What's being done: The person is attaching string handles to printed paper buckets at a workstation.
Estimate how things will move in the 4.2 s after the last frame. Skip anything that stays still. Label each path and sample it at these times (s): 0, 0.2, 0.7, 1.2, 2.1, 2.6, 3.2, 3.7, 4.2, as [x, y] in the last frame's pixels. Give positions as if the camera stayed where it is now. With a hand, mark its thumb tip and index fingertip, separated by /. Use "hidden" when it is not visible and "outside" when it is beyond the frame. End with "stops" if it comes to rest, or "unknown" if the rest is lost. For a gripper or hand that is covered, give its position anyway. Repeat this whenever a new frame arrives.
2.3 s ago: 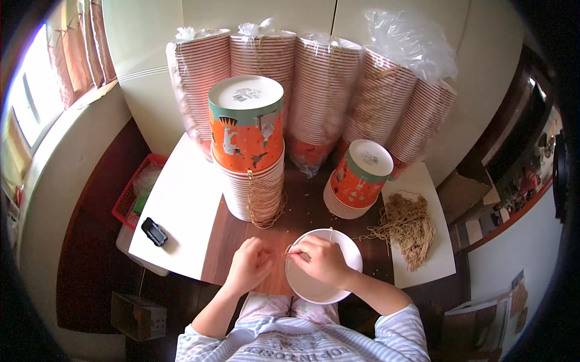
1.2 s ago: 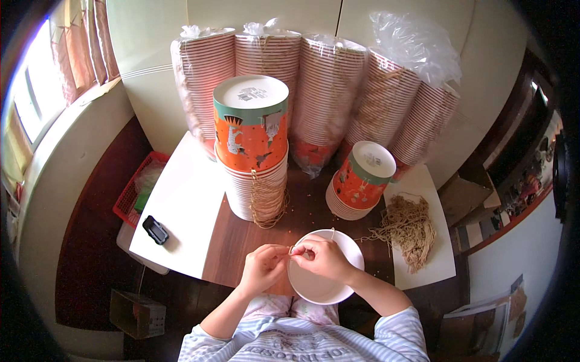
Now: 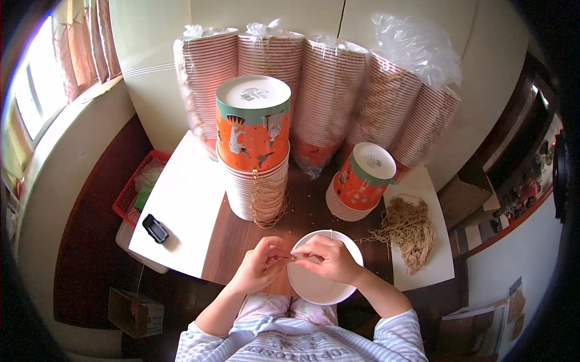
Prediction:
orange paper bucket with white inside: [325, 267] [326, 267] [325, 267] [325, 267] [326, 267] [324, 268] [324, 268] [331, 248] [331, 248]
tan string handle: [293, 258] [292, 257] [293, 253] [295, 257] [296, 261] [295, 257] [296, 261] [294, 276] [296, 279]
left hand: [285, 260]/[282, 243] [286, 259]/[284, 242] [288, 261]/[285, 255] [284, 262]/[283, 256] [292, 262]/[293, 261] [290, 258]/[287, 256] [286, 257]/[284, 257] [276, 271]/[272, 271] [279, 280]/[278, 276]
right hand: [298, 263]/[296, 253] [297, 260]/[295, 254] [300, 255]/[300, 252] [303, 257]/[303, 254] [302, 262]/[303, 257] [302, 260]/[303, 257] [302, 264]/[305, 260] [314, 297]/[322, 287] [291, 312]/[294, 308]

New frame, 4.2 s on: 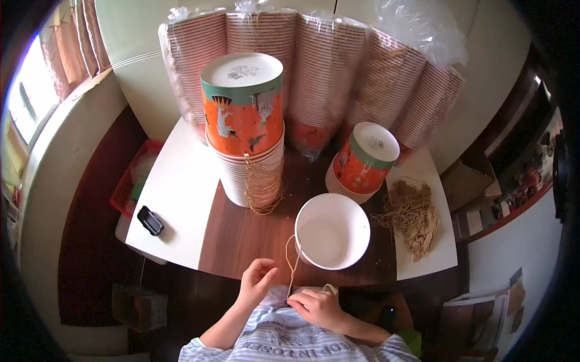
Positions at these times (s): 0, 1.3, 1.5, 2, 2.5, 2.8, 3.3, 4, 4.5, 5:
orange paper bucket with white inside: [332, 232] [322, 230] [324, 229] [327, 226] [325, 228] [326, 248] stops
tan string handle: [294, 270] [293, 273] [293, 273] [297, 274] [297, 275] [341, 291] [335, 273] [306, 222] [320, 214] [320, 214]
left hand: [277, 270]/[276, 266] [292, 252]/[295, 254] [296, 253]/[297, 254] [300, 254]/[296, 253] [286, 242]/[294, 234] [315, 292]/[323, 282] [320, 280]/[324, 271] [298, 224]/[297, 220] [291, 216]/[296, 213] [292, 217]/[297, 213]
right hand: [290, 303]/[293, 300] [296, 321]/[297, 318] [295, 319]/[296, 316] [296, 313]/[299, 312] [323, 321]/[325, 327] [391, 246]/[380, 268] [386, 216]/[380, 235] [309, 224]/[307, 221] [311, 221]/[312, 221] [310, 219]/[313, 220]

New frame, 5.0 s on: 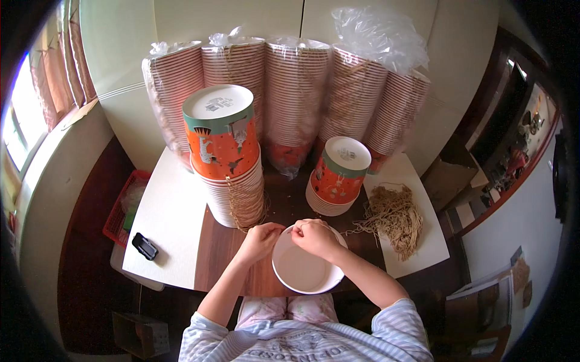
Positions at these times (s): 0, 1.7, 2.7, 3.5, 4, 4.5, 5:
tan string handle: [304, 226] [308, 239] [306, 254] [310, 249] [295, 255] [299, 255] [294, 257]
left hand: [277, 231]/[282, 228] [272, 258]/[275, 250] [266, 255]/[273, 244] [285, 258]/[287, 256] [270, 259]/[268, 258] [272, 260]/[266, 252] [268, 269]/[268, 264]
right hand: [294, 232]/[297, 232] [284, 256]/[282, 253] [300, 271]/[290, 243] [297, 256]/[294, 250] [277, 288]/[275, 284] [280, 262]/[279, 253] [281, 260]/[286, 252]

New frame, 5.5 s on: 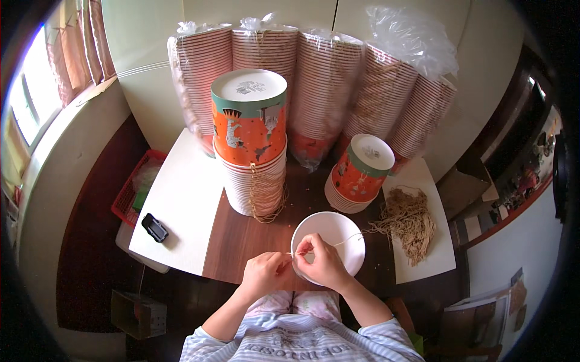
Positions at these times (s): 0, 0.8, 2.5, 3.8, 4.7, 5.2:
left hand: [286, 265]/[288, 259] [283, 253]/[287, 242] [288, 258]/[286, 252] [287, 257]/[290, 255] [286, 256]/[286, 254] [288, 253]/[284, 255]

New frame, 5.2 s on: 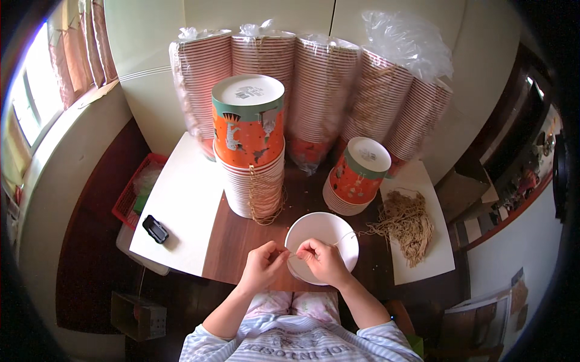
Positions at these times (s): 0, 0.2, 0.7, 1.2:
left hand: [287, 253]/[283, 255] [287, 253]/[280, 256] [285, 254]/[284, 254] [284, 267]/[281, 257]
right hand: [299, 251]/[300, 251] [299, 252]/[302, 250] [298, 255]/[301, 255] [296, 264]/[299, 262]

